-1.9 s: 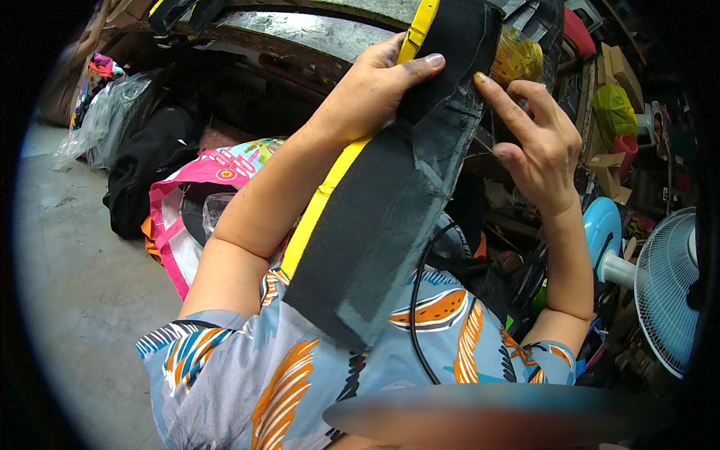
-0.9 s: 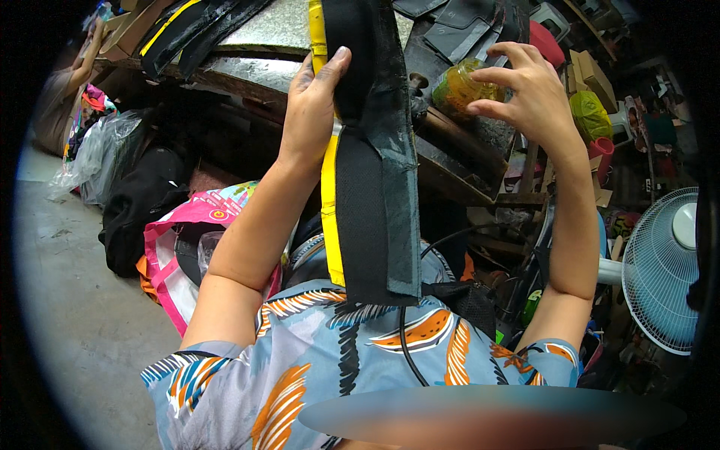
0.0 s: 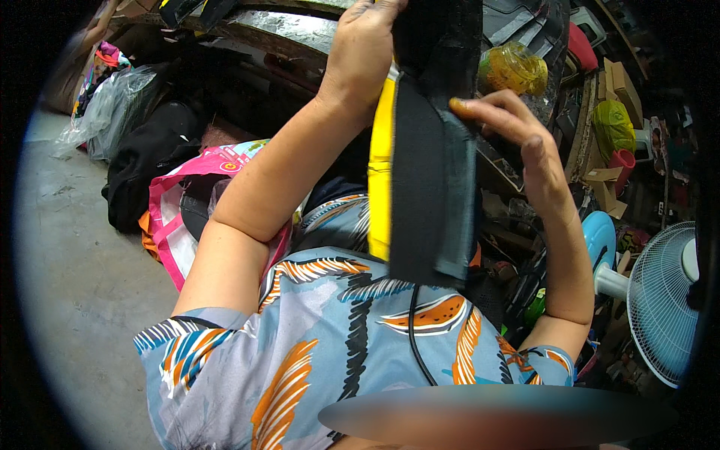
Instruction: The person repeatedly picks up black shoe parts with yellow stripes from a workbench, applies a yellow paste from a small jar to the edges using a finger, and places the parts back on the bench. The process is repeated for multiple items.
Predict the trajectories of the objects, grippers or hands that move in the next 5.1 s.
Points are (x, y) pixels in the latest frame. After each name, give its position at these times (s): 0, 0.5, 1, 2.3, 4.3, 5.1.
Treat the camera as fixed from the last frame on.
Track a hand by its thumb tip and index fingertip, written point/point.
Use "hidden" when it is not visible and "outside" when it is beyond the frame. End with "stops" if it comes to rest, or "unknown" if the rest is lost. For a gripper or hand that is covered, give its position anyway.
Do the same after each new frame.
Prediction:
black shoe part with yellow stripe: (433, 92) (467, 60) (462, 51) (444, 10) outside outside
left hand: outside/(407, 2) (422, 35)/(457, 67) (447, 91)/(441, 78) (421, 53)/(420, 23) outside outside
right hand: (538, 146)/(462, 110) (506, 101)/(504, 64) (497, 125)/(490, 64) (562, 81)/(537, 46) (503, 159)/(501, 97) (568, 69)/(580, 47)

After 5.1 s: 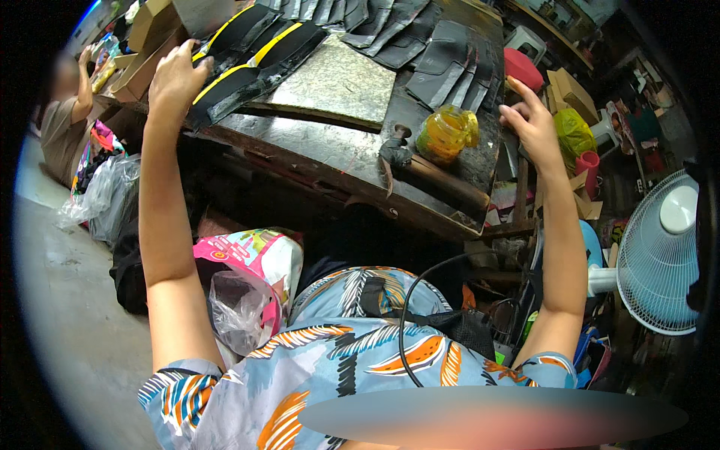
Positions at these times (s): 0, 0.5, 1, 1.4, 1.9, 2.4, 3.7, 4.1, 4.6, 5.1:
black shoe part with yellow stripe: hidden hidden (494, 75) (530, 99) (442, 135) (349, 172) (368, 242) (368, 233) (375, 235) (368, 210)
left hand: (214, 55)/(203, 43) (402, 96)/(400, 66) (396, 92)/(386, 82) (393, 89)/(390, 67) (387, 71)/(412, 41) (345, 128)/(347, 126) (395, 201)/(403, 162) (394, 184)/(400, 154) (399, 185)/(405, 155) (377, 183)/(382, 148)
right hand: (500, 107)/(507, 79) (500, 90)/(533, 83) (488, 86)/(524, 73) (536, 85)/(574, 76) (494, 134)/(494, 64) (447, 142)/(455, 114) (514, 140)/(451, 123) (490, 198)/(437, 165) (462, 226)/(430, 172) (445, 177)/(435, 120)

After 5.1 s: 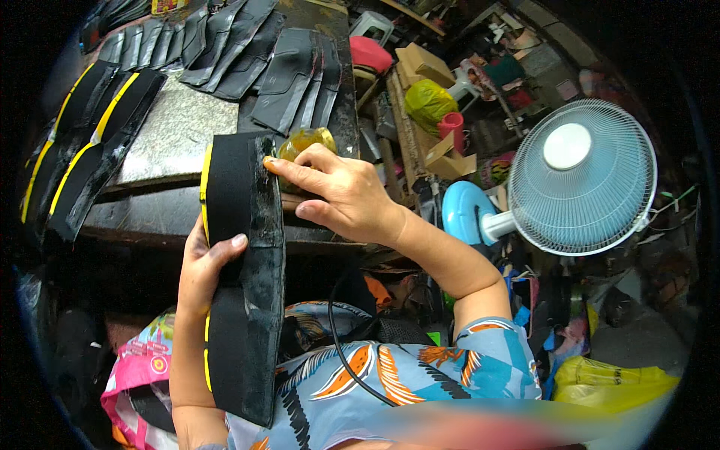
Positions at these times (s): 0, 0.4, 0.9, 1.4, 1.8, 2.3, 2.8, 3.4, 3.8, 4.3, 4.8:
black shoe part with yellow stripe: (245, 270) (234, 271) (242, 278) (248, 274) (256, 269) (261, 283) (254, 280) (230, 245) (238, 238) (247, 230) (255, 235)
left hand: (243, 244)/(237, 204) (226, 244)/(223, 204) (229, 247)/(223, 207) (235, 232)/(223, 190) (246, 227)/(238, 187) (258, 247)/(249, 203) (245, 228)/(243, 194) (199, 195)/(206, 185) (206, 187)/(220, 184) (213, 175)/(230, 172) (214, 180)/(231, 172)
right hand: (299, 226)/(277, 166) (276, 223)/(266, 175) (285, 272)/(272, 213) (288, 269)/(265, 205) (298, 262)/(273, 200) (307, 196)/(293, 145) (306, 285)/(274, 213) (298, 171)/(301, 137) (304, 158)/(317, 135) (319, 175)/(309, 137) (299, 241)/(278, 183)

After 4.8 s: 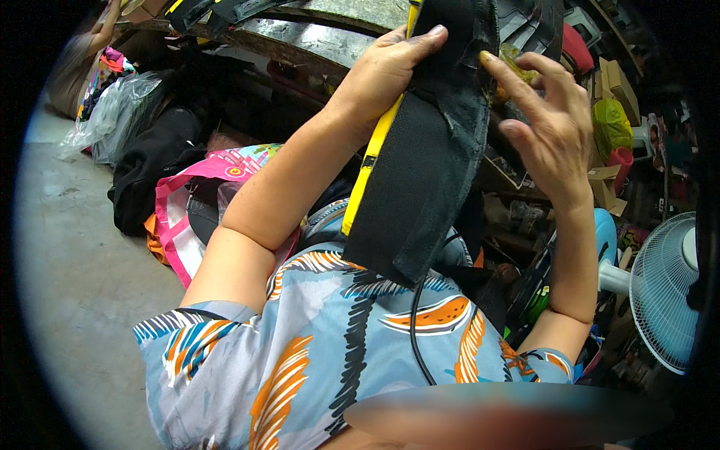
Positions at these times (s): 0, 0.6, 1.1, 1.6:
black shoe part with yellow stripe: (441, 107) (440, 96) (423, 90) (407, 81)
left hand: (432, 27)/(446, 38) (417, 17)/(432, 24) (400, 17)/(425, 20) (363, 7)/(389, 12)
right hand: (495, 135)/(494, 72) (493, 151)/(473, 82) (476, 168)/(470, 96) (473, 145)/(448, 97)

